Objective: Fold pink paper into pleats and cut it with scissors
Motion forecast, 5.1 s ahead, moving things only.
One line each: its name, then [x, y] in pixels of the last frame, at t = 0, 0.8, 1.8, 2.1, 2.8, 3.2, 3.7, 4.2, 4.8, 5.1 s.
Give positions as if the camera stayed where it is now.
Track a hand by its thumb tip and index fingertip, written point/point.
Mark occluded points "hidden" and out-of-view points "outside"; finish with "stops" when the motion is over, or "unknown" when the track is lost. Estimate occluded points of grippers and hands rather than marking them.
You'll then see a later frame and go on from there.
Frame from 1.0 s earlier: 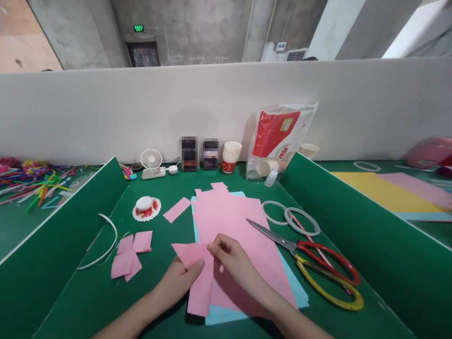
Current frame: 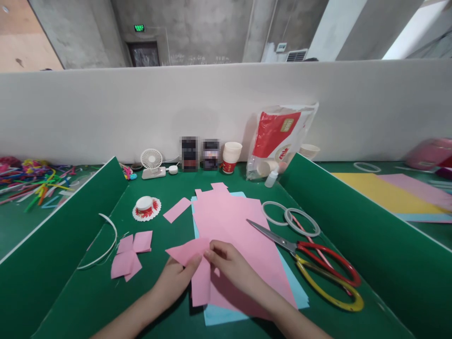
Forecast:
angular pink paper piece: [197, 264] [198, 261] [194, 252] [192, 251] [188, 244] [187, 244] [186, 241] [186, 243] [189, 245] [193, 249]
left hand: [200, 254]/[206, 250] [202, 253]/[206, 260] [202, 245]/[190, 276] [199, 245]/[187, 273] [197, 244]/[187, 269] [196, 247]/[191, 257] [197, 247]/[189, 262] [196, 249]/[193, 266] [198, 249]/[189, 266] [202, 256]/[193, 271]
right hand: [205, 249]/[214, 263] [204, 250]/[213, 263] [203, 253]/[214, 266] [203, 255]/[215, 267] [202, 255]/[209, 266] [202, 258]/[209, 270] [201, 258]/[209, 272] [206, 259]/[206, 263] [203, 262]/[211, 267] [204, 258]/[214, 265]

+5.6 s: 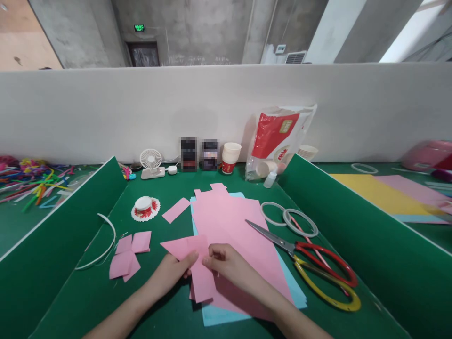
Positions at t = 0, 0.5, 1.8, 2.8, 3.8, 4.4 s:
angular pink paper piece: [196, 258] [199, 267] [202, 259] [202, 275] [197, 265] [198, 287]
left hand: [200, 250]/[190, 269] [202, 257]/[202, 268] [170, 225]/[178, 226] [202, 255]/[202, 268] [196, 249]/[195, 256] [196, 266]/[198, 272]
right hand: [203, 258]/[216, 266] [204, 250]/[215, 262] [211, 248]/[220, 255] [213, 260]/[212, 263] [211, 249]/[218, 258] [210, 266]/[206, 272]

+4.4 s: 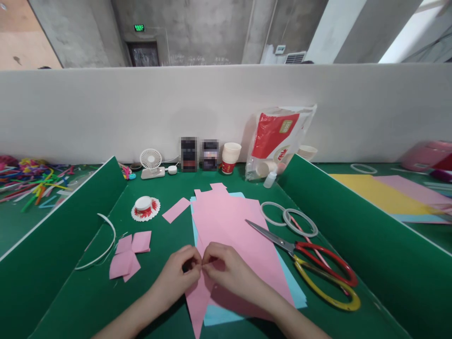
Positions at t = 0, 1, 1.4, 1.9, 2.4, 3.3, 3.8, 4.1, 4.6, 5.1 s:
angular pink paper piece: [199, 287] [202, 267] [201, 276] [198, 255] [197, 269] [191, 271] [196, 283] [198, 286] [214, 252] [202, 264]
left hand: [196, 266]/[199, 272] [203, 255]/[197, 272] [203, 256]/[198, 274] [189, 239]/[184, 254] [197, 250]/[199, 256] [190, 255]/[195, 264] [198, 257]/[202, 266] [197, 262]/[198, 266] [190, 253]/[190, 258] [199, 252]/[187, 265]
right hand: [211, 266]/[206, 272] [214, 249]/[211, 253] [215, 260]/[212, 263] [220, 233]/[219, 238] [209, 250]/[214, 261] [225, 246]/[224, 249] [205, 256]/[203, 266] [209, 259]/[208, 266] [226, 236]/[228, 239] [213, 246]/[216, 252]

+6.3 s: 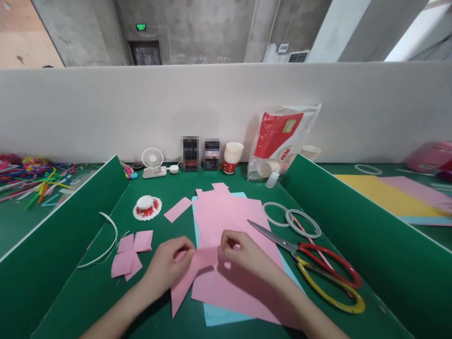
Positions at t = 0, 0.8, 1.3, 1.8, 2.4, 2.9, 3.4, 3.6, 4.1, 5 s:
angular pink paper piece: [196, 265] [198, 285] [208, 277] [203, 263] [200, 280] [203, 268] [199, 278] [199, 288] [211, 275] [201, 261]
left hand: [192, 250]/[195, 260] [196, 260]/[200, 267] [194, 262]/[192, 266] [203, 254]/[197, 258] [205, 261]/[210, 272] [198, 252]/[201, 264] [201, 253]/[205, 260] [200, 262]/[206, 270] [193, 262]/[194, 265] [199, 260]/[195, 272]
right hand: [227, 253]/[226, 255] [207, 260]/[204, 268] [213, 253]/[213, 258] [216, 246]/[214, 249] [214, 262]/[208, 268] [224, 257]/[222, 261] [209, 254]/[205, 260] [210, 263]/[207, 272] [225, 253]/[226, 256] [207, 256]/[203, 254]

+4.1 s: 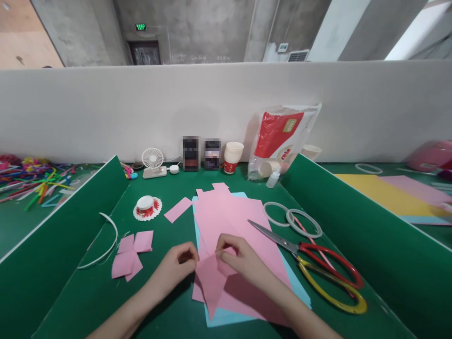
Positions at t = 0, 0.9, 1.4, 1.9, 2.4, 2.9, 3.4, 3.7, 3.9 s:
angular pink paper piece: [211, 276] [201, 261] [207, 269] [202, 244] [201, 249] [202, 277] [198, 294] [204, 268] [200, 264]
left hand: [194, 262]/[195, 265] [200, 261]/[196, 272] [201, 257]/[202, 259] [197, 242]/[186, 221] [192, 243]/[194, 238] [199, 254]/[202, 254] [200, 265]/[204, 274] [192, 251]/[196, 261] [196, 253]/[201, 254]
right hand: [225, 253]/[226, 257] [208, 257]/[203, 254] [210, 251]/[223, 261] [221, 234]/[226, 234] [217, 239]/[211, 233] [215, 247]/[206, 254] [215, 269]/[208, 273] [230, 251]/[226, 253] [226, 254]/[221, 258]

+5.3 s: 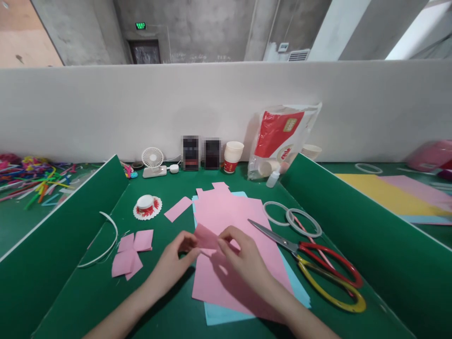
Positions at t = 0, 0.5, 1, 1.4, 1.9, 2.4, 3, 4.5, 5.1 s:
angular pink paper piece: [207, 239] [203, 244] [197, 253] [211, 282] [203, 275] [197, 269] [203, 278] [209, 287] [208, 288]
left hand: [196, 245]/[194, 243] [192, 240]/[188, 235] [196, 242]/[187, 239] [204, 258]/[200, 257] [204, 249]/[198, 253] [202, 247]/[197, 252] [203, 253]/[201, 256] [203, 256]/[202, 268] [203, 250]/[194, 262]
right hand: [222, 238]/[223, 248] [217, 246]/[215, 258] [213, 252]/[212, 263] [207, 255]/[203, 238] [212, 180]/[213, 176] [210, 169]/[212, 167] [210, 253]/[204, 258] [212, 258]/[218, 268] [210, 257]/[222, 267]

